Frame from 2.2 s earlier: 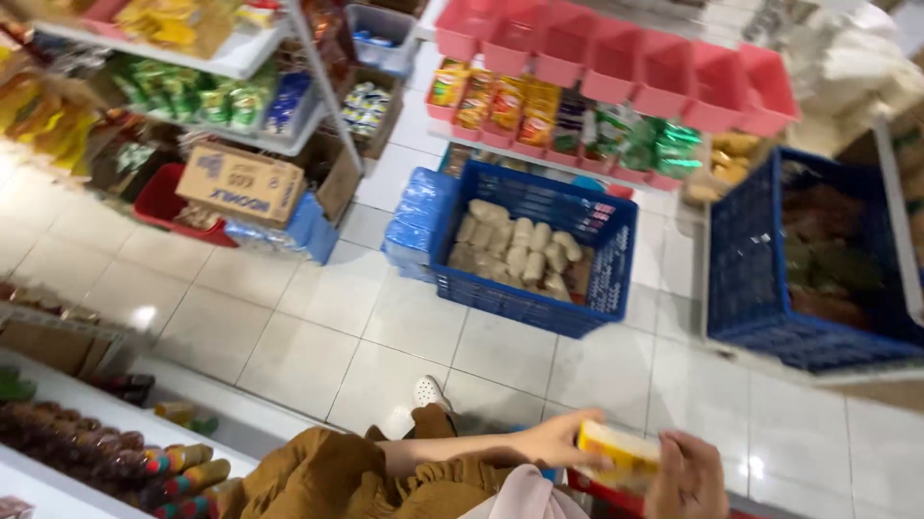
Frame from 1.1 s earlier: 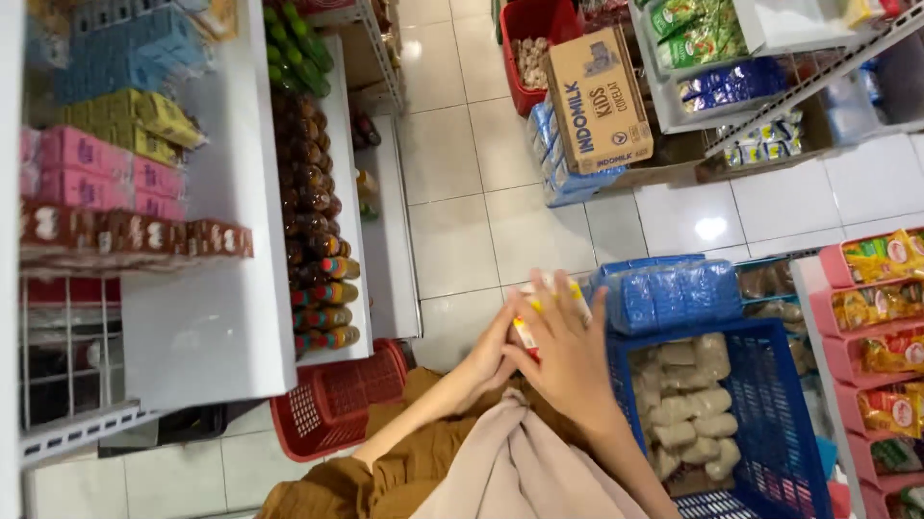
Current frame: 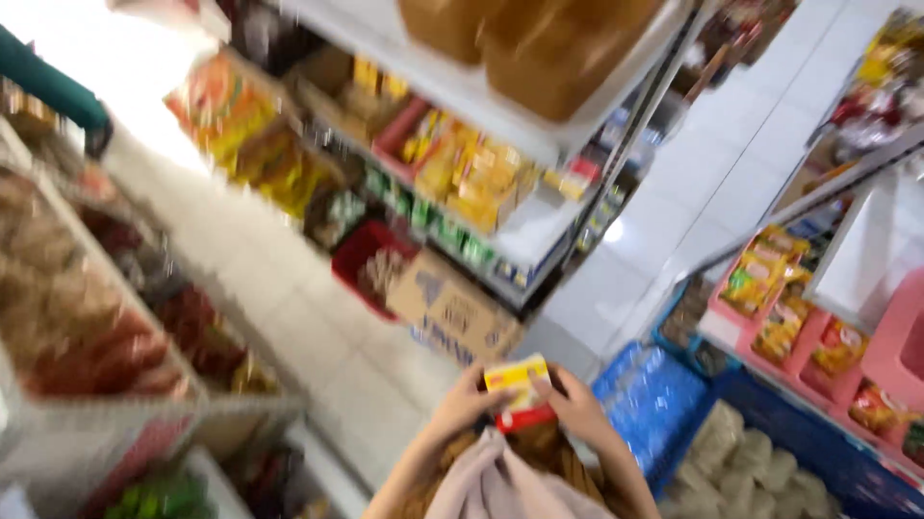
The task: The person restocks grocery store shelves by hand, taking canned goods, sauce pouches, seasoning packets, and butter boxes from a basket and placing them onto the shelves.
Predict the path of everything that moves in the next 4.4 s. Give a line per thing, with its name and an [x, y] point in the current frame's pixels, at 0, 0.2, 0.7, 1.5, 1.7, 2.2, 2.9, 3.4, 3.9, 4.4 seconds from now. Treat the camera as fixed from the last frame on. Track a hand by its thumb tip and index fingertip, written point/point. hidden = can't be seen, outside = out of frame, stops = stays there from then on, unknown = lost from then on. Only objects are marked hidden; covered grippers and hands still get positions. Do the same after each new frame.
yellow and red butter box: [521, 394] [528, 354] [571, 236] [570, 174] [571, 169] [583, 156] [607, 139] [604, 147] stops
yellow and red butter box: [573, 179] [573, 179] [573, 179] [595, 143] [593, 147] [586, 157] [614, 131] stops
left hand: [508, 385]/[505, 365] [515, 357]/[514, 341] [548, 262]/[554, 236] [562, 204]/[549, 198] [565, 197]/[550, 192] [572, 189]/[557, 189] [576, 170]/[566, 164] [562, 198]/[564, 194] [594, 319]/[610, 296] [681, 466]/[710, 461]
right hand: [538, 374]/[531, 361] [548, 354]/[542, 348] [567, 281]/[579, 258] [576, 194]/[570, 176] [573, 173]/[570, 161] [588, 176]/[578, 182] [583, 200]/[593, 176] [611, 263]/[610, 251] [672, 391]/[704, 384] outside

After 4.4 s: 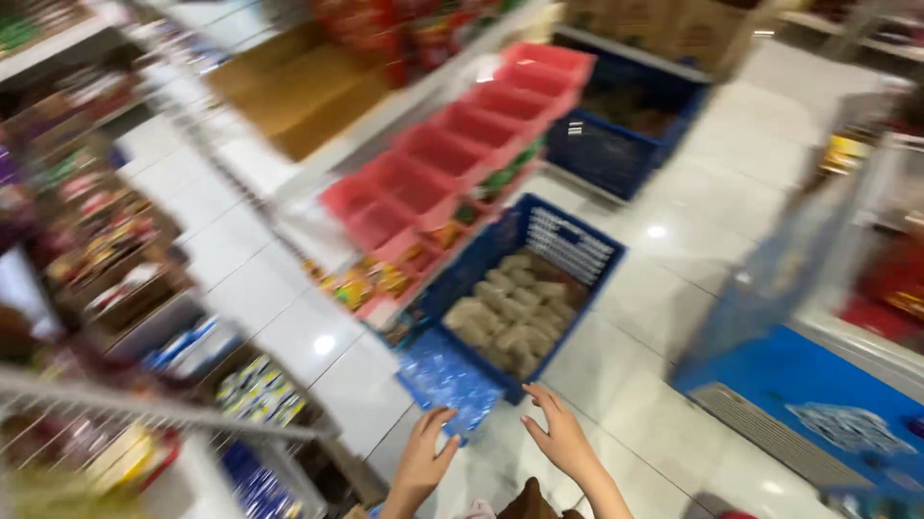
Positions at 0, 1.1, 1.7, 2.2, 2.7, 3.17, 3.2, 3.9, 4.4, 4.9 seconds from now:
yellow and red butter box: hidden outside outside outside outside outside outside [921, 409] outside outside
left hand: [455, 439]/[452, 412] outside outside outside outside outside outside [808, 400]/[807, 360] outside outside
right hand: [523, 420]/[525, 387] outside outside outside outside outside outside [884, 398]/[841, 361] outside outside

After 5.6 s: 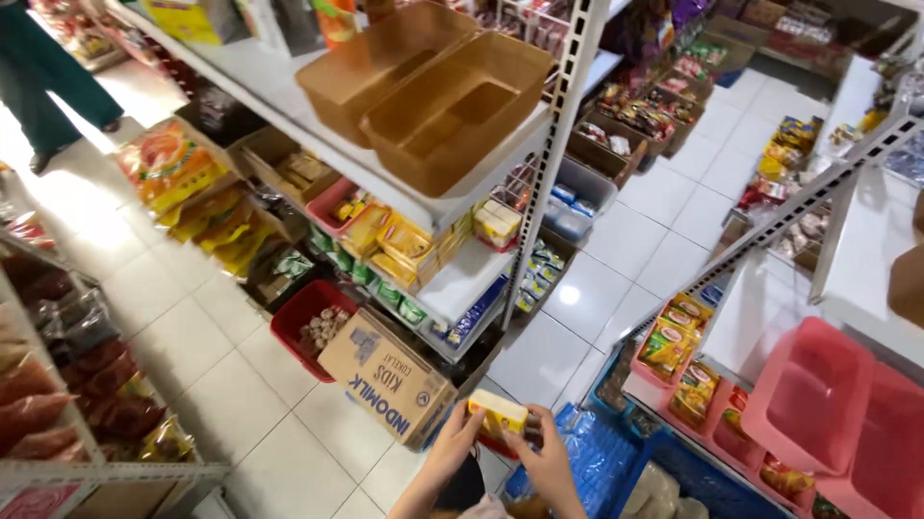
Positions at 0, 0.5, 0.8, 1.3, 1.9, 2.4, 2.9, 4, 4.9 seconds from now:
yellow and red butter box: [497, 420] [503, 290] [503, 265] [508, 251] [488, 259] stops
left hand: [481, 405]/[482, 393] [497, 299]/[491, 289] [504, 278]/[503, 272] [496, 271]/[500, 271] [494, 318]/[476, 292] [657, 472]/[684, 463] outside unknown
right hand: [512, 431]/[524, 408] [514, 315]/[526, 298] [516, 293]/[523, 277] [503, 281]/[518, 269] [517, 363]/[520, 347] outside outside unknown

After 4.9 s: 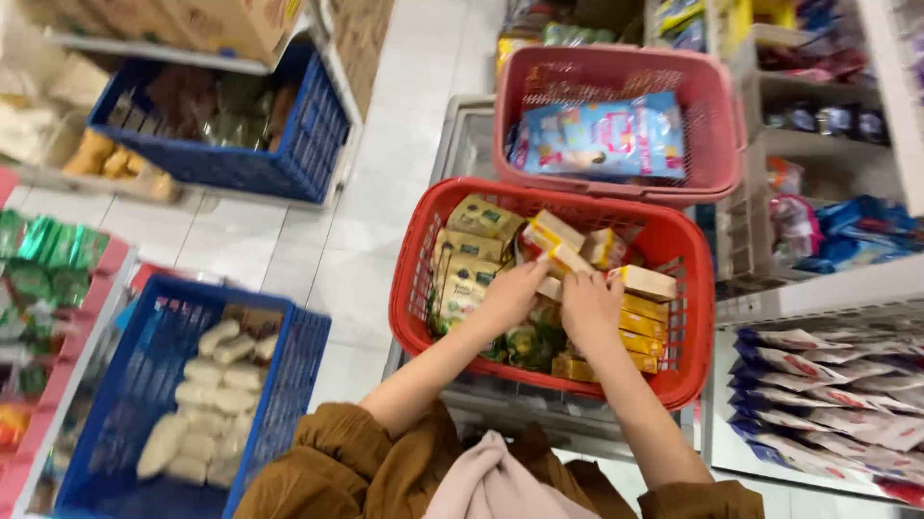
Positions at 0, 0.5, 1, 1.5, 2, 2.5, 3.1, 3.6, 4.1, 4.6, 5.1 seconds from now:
yellow and red butter box: [549, 287] [453, 342] outside outside outside outside outside outside outside outside outside
left hand: [531, 294]/[547, 265] [447, 347]/[459, 315] outside outside outside outside outside outside outside outside outside
right hand: [570, 295]/[570, 280] [450, 335]/[442, 312] outside outside outside outside outside outside outside outside outside

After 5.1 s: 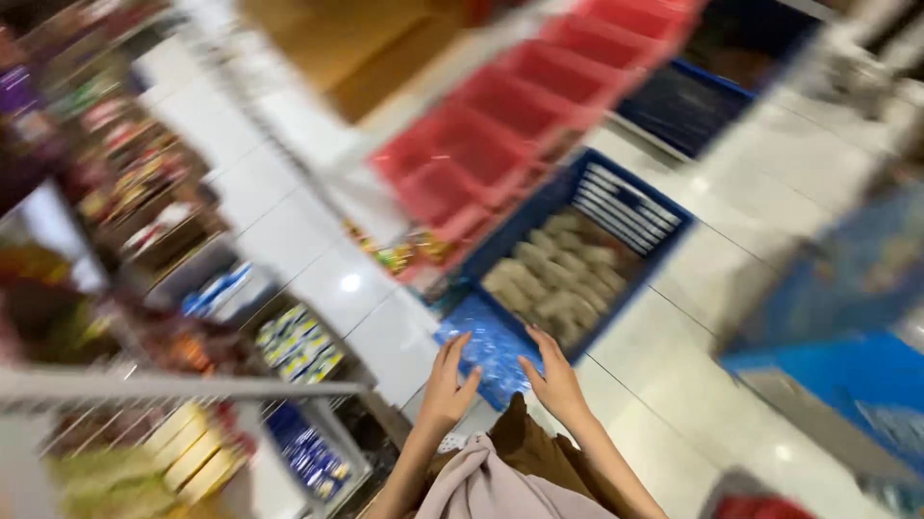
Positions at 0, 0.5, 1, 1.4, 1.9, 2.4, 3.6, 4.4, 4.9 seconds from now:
left hand: [477, 369]/[466, 333] [806, 414]/[826, 378] outside outside outside outside outside outside/[761, 484] outside
right hand: [522, 363]/[530, 331] [839, 419]/[874, 398] outside outside outside outside outside [835, 513]/[788, 500] outside

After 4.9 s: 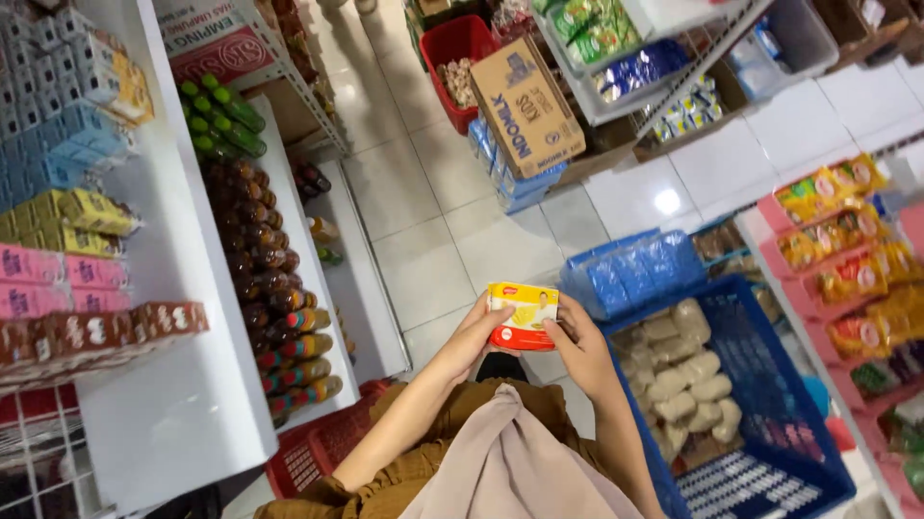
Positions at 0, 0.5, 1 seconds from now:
yellow and red butter box: [521, 316] [568, 129] [604, 26]
left hand: [506, 310]/[515, 293] [533, 181]/[531, 160] [561, 95]/[566, 65]
right hand: [549, 324]/[549, 295] [572, 181]/[584, 152] [593, 105]/[614, 88]

